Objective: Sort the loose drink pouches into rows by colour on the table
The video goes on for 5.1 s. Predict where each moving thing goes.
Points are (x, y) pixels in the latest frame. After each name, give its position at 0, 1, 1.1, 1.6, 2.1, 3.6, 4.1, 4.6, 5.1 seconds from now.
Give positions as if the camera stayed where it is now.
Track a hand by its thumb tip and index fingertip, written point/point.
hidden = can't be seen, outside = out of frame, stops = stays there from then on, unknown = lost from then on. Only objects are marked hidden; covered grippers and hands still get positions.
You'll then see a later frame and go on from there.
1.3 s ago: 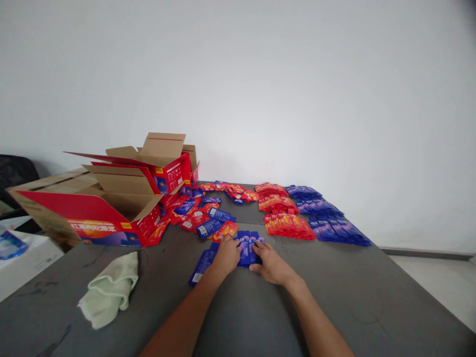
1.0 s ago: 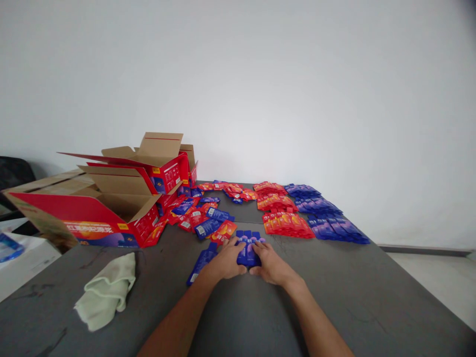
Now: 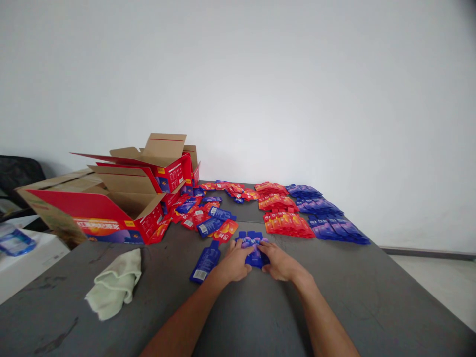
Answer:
blue drink pouch: (205, 264) (213, 255) (214, 255) (228, 250) (234, 252) (235, 253) (235, 253) hidden hidden
blue drink pouch: (210, 227) (210, 227) (210, 227) (210, 227) (210, 227) (213, 226) (226, 234) (233, 251) (229, 246)
red drink pouch: (226, 231) (226, 231) (226, 231) (226, 231) (226, 231) (197, 251) stops
left hand: (251, 269)/(256, 248) (211, 252)/(211, 253) (208, 247)/(210, 251) (221, 244)/(223, 250) (228, 246)/(227, 244) (207, 231)/(206, 222) (218, 240)/(225, 232) (230, 264)/(238, 252) (239, 261)/(236, 242)
right hand: (265, 270)/(257, 246) (243, 263)/(237, 254) (242, 261)/(236, 256) (239, 254)/(239, 242) (244, 269)/(241, 250) (238, 269)/(241, 250) (239, 268)/(241, 249) (240, 269)/(241, 249) (242, 266)/(243, 249)

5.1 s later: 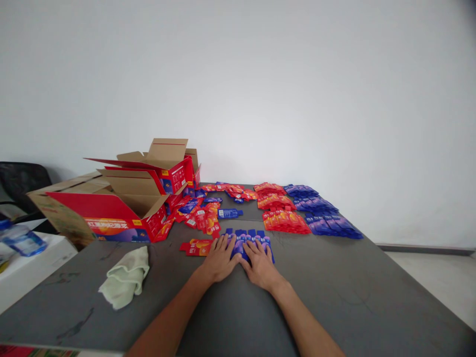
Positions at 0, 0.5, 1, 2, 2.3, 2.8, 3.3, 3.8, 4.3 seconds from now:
blue drink pouch: (230, 213) (230, 213) (230, 213) (239, 203) (255, 231) (264, 242) (263, 245) (262, 245) hidden
left hand: (239, 255)/(236, 238) (243, 258)/(239, 241) (237, 241)/(237, 231) (230, 211)/(234, 212) (250, 233)/(246, 223) (259, 248)/(258, 239) (260, 251)/(261, 247) (259, 252)/(261, 244) (220, 231)/(222, 224)
right hand: (241, 259)/(243, 244) (244, 262)/(244, 245) (242, 248)/(240, 236) (259, 224)/(256, 220) (262, 244)/(262, 231) (272, 258)/(268, 247) (269, 262)/(267, 246) (265, 262)/(262, 245) (233, 231)/(230, 222)

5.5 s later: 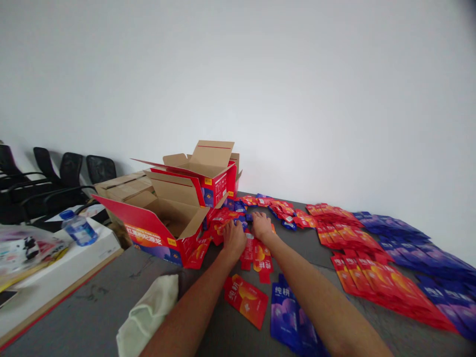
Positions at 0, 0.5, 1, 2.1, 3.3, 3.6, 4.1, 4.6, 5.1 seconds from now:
blue drink pouch: (242, 224) (240, 224) (267, 256) (334, 325) hidden hidden hidden hidden hidden
blue drink pouch: (249, 216) (252, 217) (280, 229) (378, 335) outside outside outside (353, 341) (309, 307)
left hand: (242, 232)/(240, 225) (239, 229)/(236, 219) (268, 253)/(267, 251) (326, 312)/(325, 307) outside/(372, 340) (354, 320)/(351, 331) (354, 322)/(354, 330) outside/(350, 318) (317, 307)/(308, 298)
right hand: (254, 225)/(251, 218) (259, 219)/(253, 216) (291, 229)/(283, 229) (388, 319)/(365, 300) (404, 337)/(380, 299) (376, 332)/(360, 315) (372, 332)/(358, 320) (384, 319)/(372, 311) outside/(333, 319)

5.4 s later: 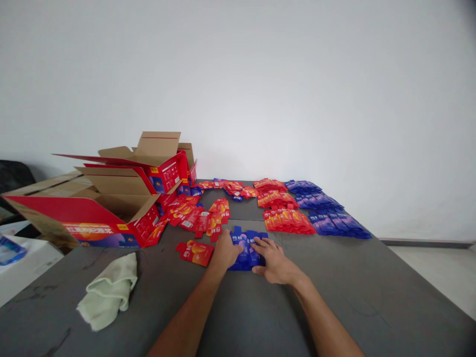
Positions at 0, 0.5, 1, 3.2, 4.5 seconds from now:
blue drink pouch: hidden hidden hidden (209, 191) (227, 217)
left hand: (240, 247)/(234, 235) (240, 245)/(241, 241) (232, 217)/(235, 212) (205, 191)/(204, 190) (225, 228)/(233, 218)
right hand: (257, 271)/(250, 244) (248, 259)/(250, 244) (245, 214)/(243, 209) (216, 206)/(215, 198) (249, 202)/(247, 205)

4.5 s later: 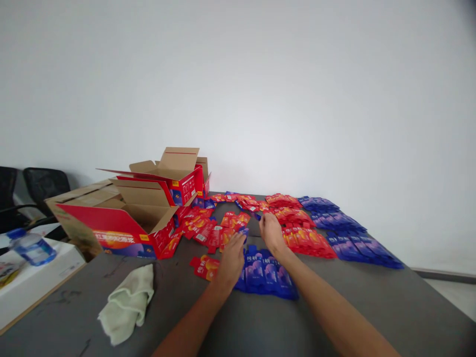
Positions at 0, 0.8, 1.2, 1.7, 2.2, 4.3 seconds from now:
blue drink pouch: (242, 234) (263, 251) (262, 241) (266, 247) (270, 265) hidden
left hand: (240, 246)/(248, 236) (255, 259)/(261, 258) (264, 251)/(250, 234) (267, 260)/(256, 238) (275, 282)/(268, 255) (229, 243)/(226, 231)
right hand: (265, 219)/(262, 222) (280, 257)/(276, 260) (269, 263)/(271, 269) (275, 257)/(275, 254) (282, 264)/(276, 258) (236, 241)/(233, 241)

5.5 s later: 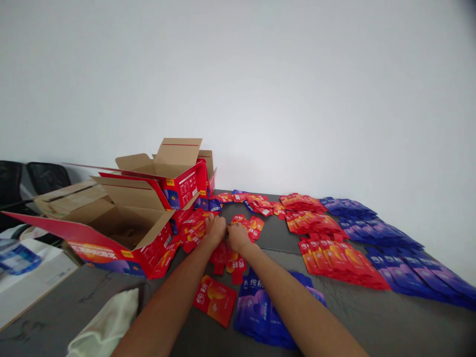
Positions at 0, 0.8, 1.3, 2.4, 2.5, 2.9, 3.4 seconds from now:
blue drink pouch: (213, 206) (212, 206) (226, 217) (263, 241) (267, 257) (288, 299) (295, 311)
right hand: (230, 237)/(228, 233) (235, 238)/(231, 232) (237, 235)/(233, 228) (271, 266)/(264, 256) (281, 280)/(274, 259) (304, 353)/(299, 298) (305, 348)/(301, 307)

